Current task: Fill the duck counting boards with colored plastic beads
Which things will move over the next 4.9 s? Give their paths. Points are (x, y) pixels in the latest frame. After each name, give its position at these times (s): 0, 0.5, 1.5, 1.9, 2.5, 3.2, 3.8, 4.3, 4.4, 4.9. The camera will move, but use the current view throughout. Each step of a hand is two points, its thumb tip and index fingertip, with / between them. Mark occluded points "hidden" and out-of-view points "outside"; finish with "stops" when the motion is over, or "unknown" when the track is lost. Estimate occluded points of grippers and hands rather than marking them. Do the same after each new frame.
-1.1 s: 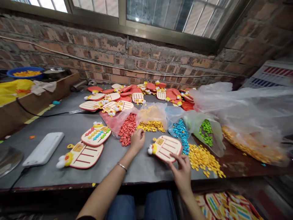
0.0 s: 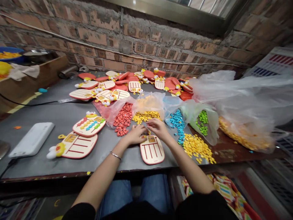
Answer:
red plastic bead: hidden (156, 137) (154, 143) (146, 152) hidden hidden hidden hidden hidden (146, 158)
right hand: (147, 126)/(145, 125) (156, 137)/(155, 140) (155, 143)/(155, 142) (149, 149)/(148, 146) (142, 153)/(142, 144) (142, 154)/(142, 144) (141, 155)/(142, 145) (141, 156)/(144, 143) stops

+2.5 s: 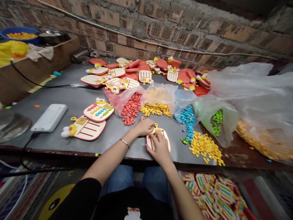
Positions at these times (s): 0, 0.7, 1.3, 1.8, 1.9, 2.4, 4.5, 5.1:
left hand: (153, 127)/(152, 129) (153, 127)/(152, 129) (154, 127)/(152, 128) (153, 127)/(151, 129) (153, 128)/(151, 129) (152, 126)/(151, 127) (156, 128)/(155, 124) (154, 127)/(153, 128)
right hand: (147, 144)/(148, 136) (147, 145)/(148, 136) (146, 146)/(149, 136) (146, 147)/(150, 135) (146, 146)/(150, 135) (149, 146)/(152, 135) (146, 121)/(143, 119) (162, 129)/(160, 131)

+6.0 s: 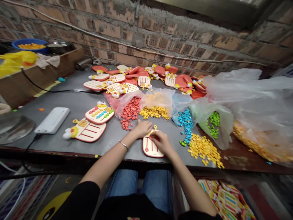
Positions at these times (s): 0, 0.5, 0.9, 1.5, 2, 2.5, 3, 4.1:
cream and red duck counting board: (153, 144) (153, 146) (152, 144) (155, 141) (154, 138) (152, 137) stops
red plastic bead: (150, 137) (148, 143) stops
red plastic bead: hidden hidden hidden (162, 131) (159, 134) (150, 133) (147, 138) hidden
left hand: (151, 127)/(150, 129) (151, 127)/(150, 127) (127, 126)/(130, 126) (149, 154)/(151, 129) (149, 153)/(148, 125) (149, 150)/(147, 125) stops
right hand: (150, 137)/(149, 136) (150, 136)/(149, 136) (129, 130)/(127, 128) (162, 132)/(161, 132) (160, 133)/(159, 134) (150, 133)/(150, 128) (148, 135)/(148, 131) (145, 142)/(142, 134)

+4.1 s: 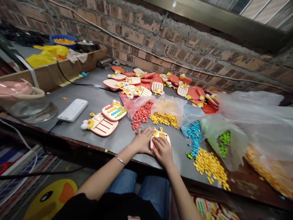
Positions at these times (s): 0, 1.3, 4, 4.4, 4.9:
red plastic bead: hidden (167, 134) (155, 141) stops
yellow plastic bead: hidden hidden hidden (175, 128) (168, 135)
right hand: (152, 147)/(151, 139) (168, 134)/(165, 136) (166, 113)/(165, 111) (175, 128)/(173, 126) (168, 136)/(165, 137)

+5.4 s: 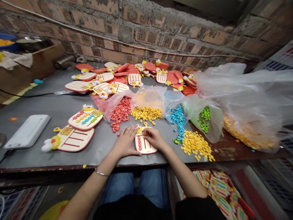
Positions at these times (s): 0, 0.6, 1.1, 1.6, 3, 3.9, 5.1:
yellow plastic bead: (143, 134) (146, 149) stops
yellow plastic bead: hidden (153, 126) (153, 134) (146, 146) stops
right hand: (144, 137)/(142, 134) (153, 126)/(152, 126) (154, 134)/(153, 136) (147, 135)/(145, 133) (151, 122)/(149, 120) (153, 130)/(151, 132) (159, 138)/(157, 136)

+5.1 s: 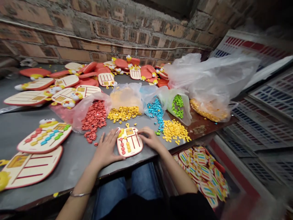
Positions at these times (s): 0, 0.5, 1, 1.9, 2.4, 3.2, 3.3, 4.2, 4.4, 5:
blue plastic bead: hidden (160, 126) (135, 129) (134, 134) (135, 148) stops
blue plastic bead: hidden hidden hidden hidden hidden (136, 133) (135, 134) (134, 144) stops
blue plastic bead: hidden hidden hidden hidden hidden hidden hidden (143, 127) (134, 129) (136, 131)
left hand: (125, 157)/(121, 131) (126, 157)/(126, 136) (126, 158)/(127, 140) (126, 157)/(124, 135) stops
right hand: (140, 135)/(137, 134) (160, 126)/(158, 127) (133, 130)/(133, 128) (135, 135)/(131, 135) (147, 127)/(145, 124) (136, 134)/(135, 136) (135, 135)/(133, 137) (142, 128)/(142, 127) (135, 129)/(133, 130) (136, 134)/(133, 131)

